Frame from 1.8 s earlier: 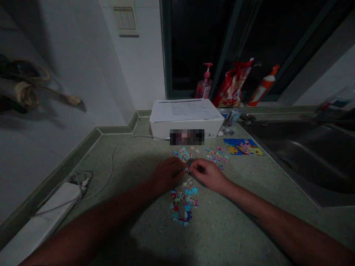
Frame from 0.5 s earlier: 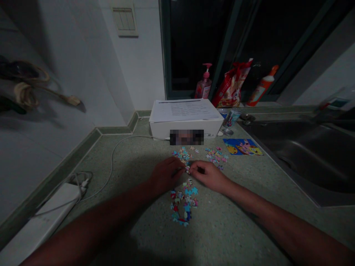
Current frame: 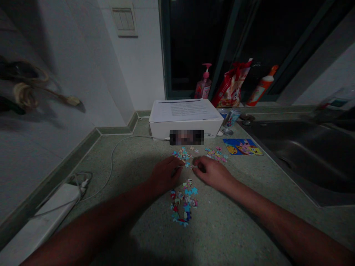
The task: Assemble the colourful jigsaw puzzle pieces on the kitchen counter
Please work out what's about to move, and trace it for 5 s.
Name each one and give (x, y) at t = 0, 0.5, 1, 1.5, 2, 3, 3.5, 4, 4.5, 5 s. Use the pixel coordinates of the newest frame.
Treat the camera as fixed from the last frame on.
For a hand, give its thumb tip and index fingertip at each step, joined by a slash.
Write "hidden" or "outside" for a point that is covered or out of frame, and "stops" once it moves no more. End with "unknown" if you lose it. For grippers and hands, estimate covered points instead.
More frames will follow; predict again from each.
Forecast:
white and dark patterned puzzle piece: (192, 166) (191, 173) (190, 180) stops
pale pink puzzle piece: (196, 151) (196, 151) (196, 151) (197, 154) (198, 156) (198, 157) (187, 169) (186, 170) (186, 167) (186, 167)
right hand: (195, 169)/(194, 168) (194, 174)/(189, 173) (197, 160)/(193, 162) (198, 155)/(196, 153) (199, 157)/(197, 155) (198, 161)/(198, 161) (188, 170)/(189, 169) (187, 171)/(189, 168) (188, 171)/(184, 165) (190, 171)/(186, 168)

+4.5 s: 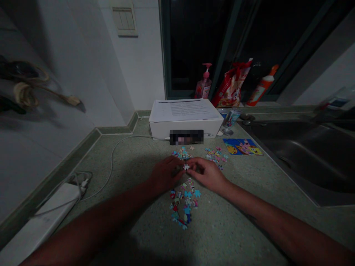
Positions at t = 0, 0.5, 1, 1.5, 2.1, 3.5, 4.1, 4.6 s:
pale pink puzzle piece: (186, 167) (186, 167) (187, 167) (188, 167) (187, 167) (190, 180) stops
right hand: (188, 171)/(184, 165) (190, 171)/(186, 168) (190, 170)/(186, 168) (191, 170)/(186, 168) (190, 170)/(187, 168) (197, 157)/(190, 156) (199, 156)/(194, 156) (201, 154)/(195, 153)

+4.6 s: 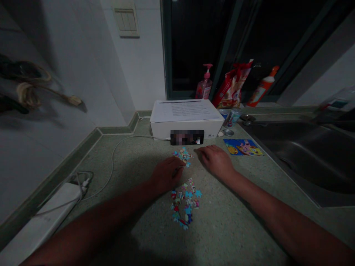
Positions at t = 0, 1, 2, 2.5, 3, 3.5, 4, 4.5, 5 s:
cream and orange puzzle piece: (195, 150) (187, 169) (187, 167) (187, 166) (190, 169) (189, 173) (188, 182) stops
right hand: (202, 154)/(196, 153) (189, 168)/(186, 164) (190, 169)/(186, 167) (191, 168)/(187, 166) (193, 170)/(188, 169) (193, 173)/(188, 174) (192, 168)/(189, 170) (192, 166)/(189, 165) (189, 168)/(190, 169)

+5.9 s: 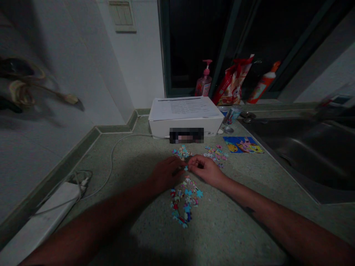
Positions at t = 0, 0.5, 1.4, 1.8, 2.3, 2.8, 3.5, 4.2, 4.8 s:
turquoise puzzle piece: (186, 168) (186, 166) (186, 166) (187, 167) (185, 176) stops
left hand: (181, 170)/(186, 169) (183, 169)/(185, 166) (181, 168)/(183, 164) (173, 161)/(177, 157) (177, 165)/(183, 161) (178, 166)/(179, 167) (179, 166)/(183, 166) (178, 163)/(181, 167) (183, 168)/(185, 171)
right hand: (188, 168)/(188, 168) (190, 170)/(185, 165) (191, 169)/(185, 164) (192, 171)/(185, 167) (188, 177)/(183, 178) (189, 174)/(184, 177) (189, 168)/(184, 167) stops

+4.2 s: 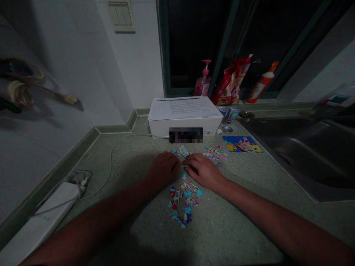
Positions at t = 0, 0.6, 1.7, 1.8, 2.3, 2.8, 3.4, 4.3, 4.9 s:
multicoloured puzzle piece: (182, 164) (184, 167) (185, 166) (185, 165) (185, 165) (185, 164) (185, 165) (187, 175) (188, 180)
left hand: (177, 162)/(181, 167) (182, 168)/(184, 171) (181, 167)/(183, 165) (181, 166)/(183, 165) (182, 167)/(184, 166) (181, 166)/(183, 165) (181, 166)/(183, 165) (170, 158)/(175, 153) (171, 157)/(173, 158)
right hand: (187, 168)/(183, 168) (187, 167)/(185, 168) (189, 165)/(186, 167) (188, 166)/(186, 166) (189, 167)/(186, 166) (189, 167)/(185, 164) (189, 167)/(186, 165) (189, 173)/(185, 175) (188, 174)/(184, 177)

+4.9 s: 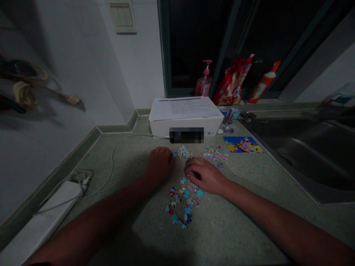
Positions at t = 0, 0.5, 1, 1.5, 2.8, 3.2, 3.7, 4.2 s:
blue and purple puzzle piece: (174, 154) (179, 160) (184, 167) (186, 169) (187, 167) (187, 171) (184, 174) (186, 177)
left hand: (172, 157)/(174, 157) (177, 160)/(179, 162) (182, 167)/(186, 170) (183, 170)/(186, 170) (177, 162)/(178, 158) (173, 160)/(179, 154) (175, 161)/(179, 156) (174, 160)/(177, 158)
right hand: (189, 174)/(185, 177) (188, 168)/(184, 166) (187, 168)/(185, 170) (189, 168)/(186, 169) (190, 168)/(187, 167) (190, 171)/(185, 171) (188, 172)/(184, 175) (188, 173)/(184, 177)

